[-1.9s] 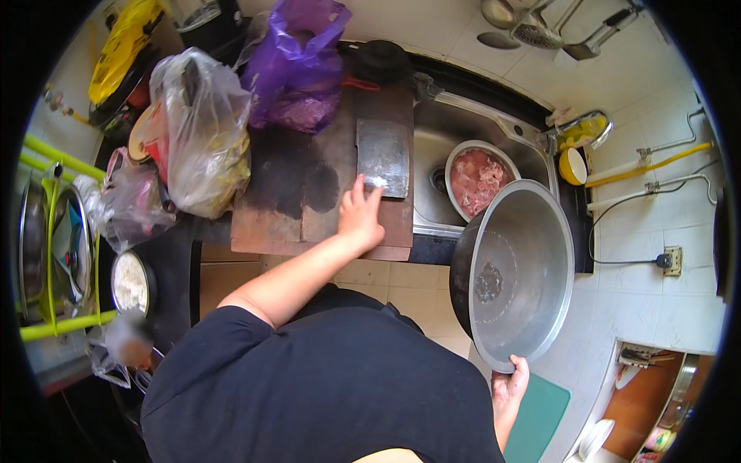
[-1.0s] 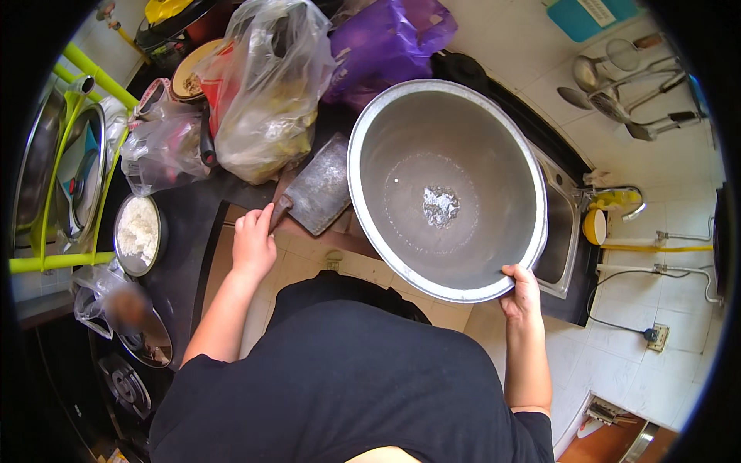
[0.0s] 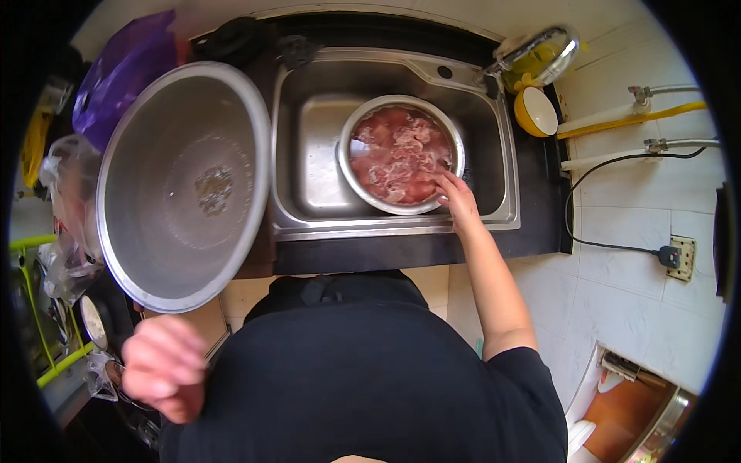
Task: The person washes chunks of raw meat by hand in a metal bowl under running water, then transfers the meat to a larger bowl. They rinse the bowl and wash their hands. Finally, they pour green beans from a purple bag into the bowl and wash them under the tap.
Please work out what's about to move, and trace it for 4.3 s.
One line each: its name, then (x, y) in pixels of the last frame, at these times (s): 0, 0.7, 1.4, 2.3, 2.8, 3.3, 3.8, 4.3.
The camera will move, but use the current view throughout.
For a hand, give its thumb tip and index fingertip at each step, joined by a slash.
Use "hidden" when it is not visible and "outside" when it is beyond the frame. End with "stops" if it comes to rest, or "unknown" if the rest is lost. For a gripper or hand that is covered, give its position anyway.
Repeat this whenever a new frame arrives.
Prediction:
raw meat chunks: (399, 156) (398, 166) (399, 163) (403, 142) (425, 135) (447, 136) (147, 189) (180, 236)
left hand: (175, 409)/(173, 388) (372, 142)/(368, 148) (382, 149)/(380, 149) (395, 119)/(394, 120) (426, 132)/(422, 126) (446, 130)/(445, 121) (145, 150)/(148, 137) (161, 199)/(161, 160)
right hand: (442, 179)/(441, 173) (424, 135)/(423, 142) (420, 154)/(416, 150) (409, 122)/(402, 120) (434, 133)/(431, 121) (460, 132)/(454, 114) (155, 153)/(158, 141) (250, 100)/(247, 91)

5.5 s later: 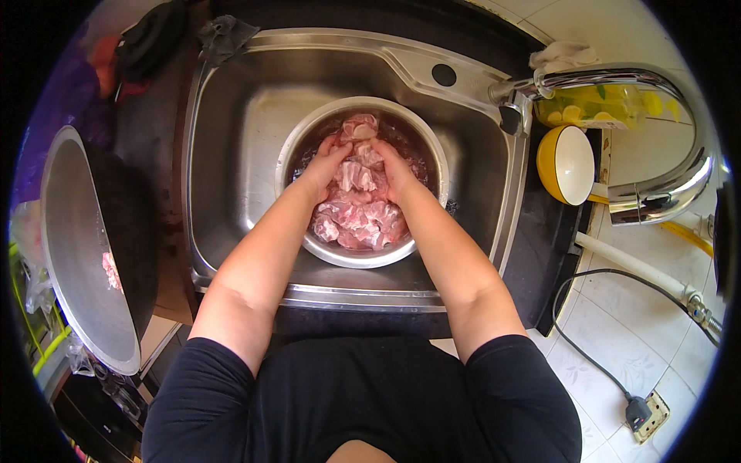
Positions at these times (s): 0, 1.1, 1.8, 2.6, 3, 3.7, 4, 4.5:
raw meat chunks: (360, 174) (366, 205) (47, 281) (102, 290) (361, 210) (359, 166) (351, 175) (367, 194)
left hand: (350, 143)/(342, 135) (357, 163)/(362, 146) unknown
right hand: (374, 141)/(367, 146) (395, 167)/(377, 160) unknown

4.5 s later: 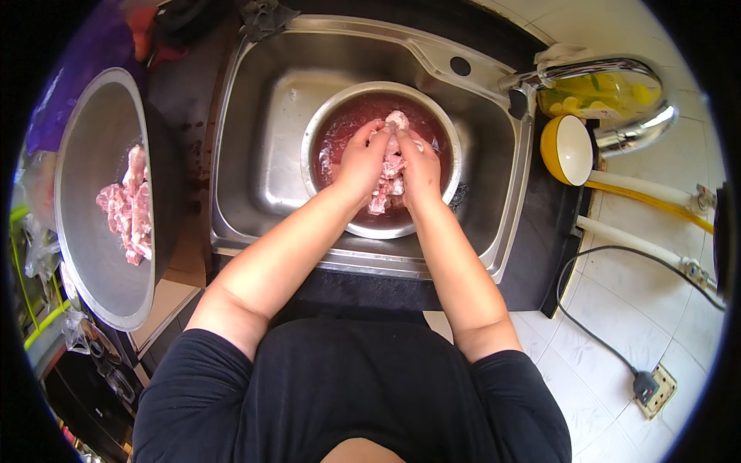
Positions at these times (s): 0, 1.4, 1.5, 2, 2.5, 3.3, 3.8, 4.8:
raw meat chunks: (390, 164) (127, 210) (127, 210) (127, 210) (127, 210) (372, 195) (376, 186) (93, 210)
left hand: (386, 129)/(385, 123) (64, 220)/(66, 195) (58, 234)/(58, 207) (356, 177)/(350, 151) (377, 157)/(376, 141) (364, 160)/(373, 170) (400, 137)/(389, 135) (75, 187)/(78, 167)
right hand: (401, 130)/(401, 129) (73, 173)/(84, 154) (79, 144)/(91, 129) (411, 151)/(415, 143) (389, 165)/(398, 147) (369, 165)/(362, 171) (402, 142)/(401, 132) (74, 195)/(81, 132)

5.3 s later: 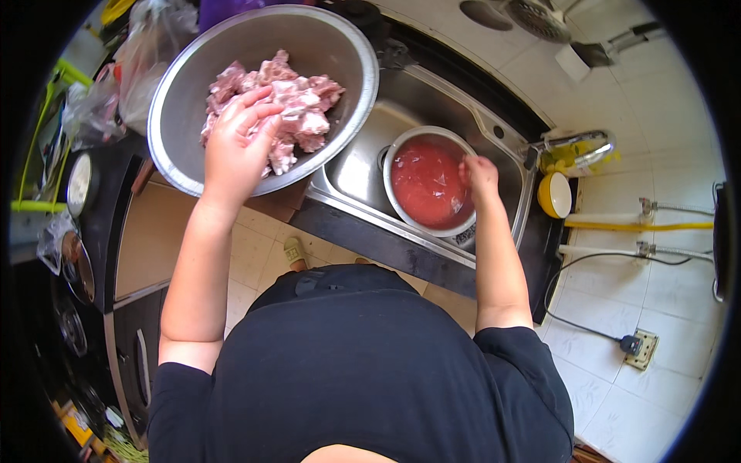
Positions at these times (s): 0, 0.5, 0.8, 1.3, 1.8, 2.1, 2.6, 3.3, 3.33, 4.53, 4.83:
smaller stainless steel bowl: (433, 182) (429, 176) (433, 168) (452, 169) (465, 179) (470, 190) (486, 197) (472, 197) (471, 197) (466, 200) (464, 201)
left hand: (278, 120)/(280, 108) (383, 162)/(394, 150) (395, 198)/(405, 193) (372, 198)/(375, 195) (360, 203)/(361, 199) (359, 203)/(360, 200) (357, 199)/(358, 197) stops
right hand: (466, 157)/(464, 158) (467, 201)/(466, 206) (462, 176)/(461, 178) (465, 192)/(475, 201) (495, 195)/(497, 210) (505, 209)/(508, 222) (528, 224)/(530, 230) (516, 220)/(519, 224) (516, 219)/(518, 224) (512, 215)/(513, 222) (510, 214)/(511, 221)

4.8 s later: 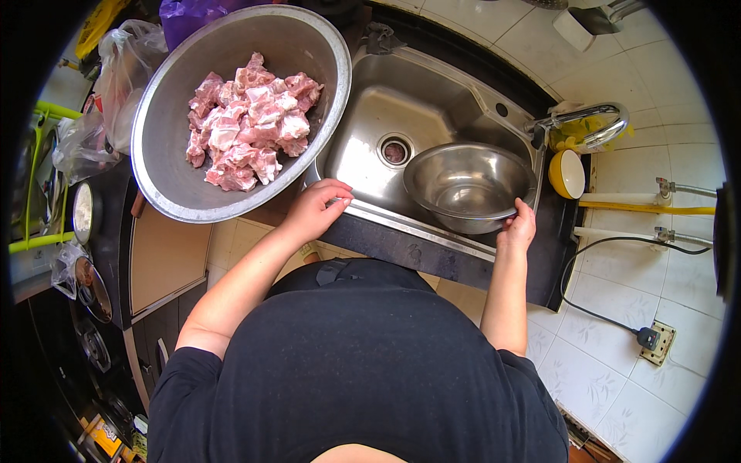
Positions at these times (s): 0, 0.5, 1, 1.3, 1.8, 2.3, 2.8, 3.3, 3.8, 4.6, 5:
round metal sink strainer: (395, 150) (395, 150) (395, 150) (395, 150) (395, 150) (395, 150) (395, 150) (395, 150) (395, 150) (395, 150) (370, 140)
right hand: (519, 198)/(521, 205) (517, 198)/(519, 207) (518, 202)/(519, 211) (517, 204)/(518, 212) (516, 204)/(516, 213) (517, 208)/(516, 216) (520, 215)/(517, 225) (513, 221)/(529, 219) (420, 172)/(422, 162) (386, 159)/(388, 160) (379, 162)/(379, 161)

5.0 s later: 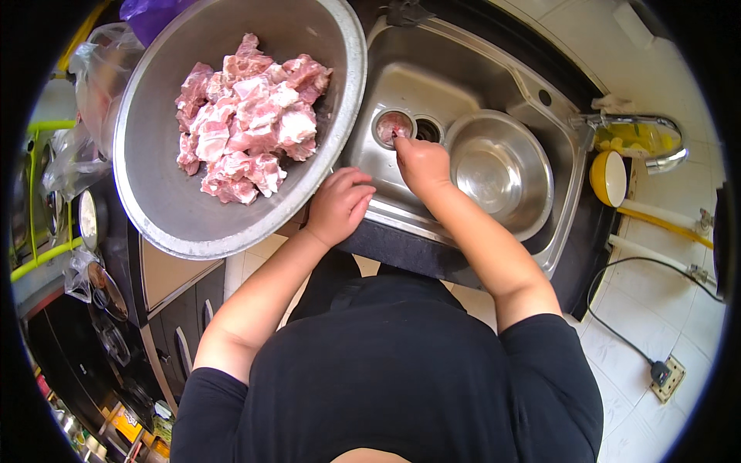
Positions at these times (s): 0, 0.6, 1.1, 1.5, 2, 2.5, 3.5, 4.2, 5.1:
round metal sink strainer: (394, 127) (448, 181) (459, 178) (554, 130) (558, 148) (560, 128) (555, 137) (518, 164) (451, 156)
small scrap of raw meat: hidden (435, 182) (440, 164) (489, 150) (545, 158) (588, 150) (549, 152) (502, 144) hidden
chrome faucet lever: (585, 137) (585, 137) (585, 137) (585, 137) (593, 141) (607, 147) (631, 169) (617, 150) hidden
left hand: (367, 196)/(370, 188) (432, 188)/(430, 182) (432, 167)/(434, 168) (482, 158)/(485, 155) (546, 161)/(540, 154) (590, 153)/(579, 145) (540, 151)/(542, 148) (484, 151)/(487, 143) (169, 241)/(153, 228)
right hand: (404, 154)/(404, 152) (452, 211)/(456, 210) (468, 207)/(468, 205) (560, 152)/(555, 151) (561, 167)/(560, 165) (558, 144)/(557, 140) (557, 157)/(556, 157) (526, 180)/(525, 176) (467, 178)/(465, 174)

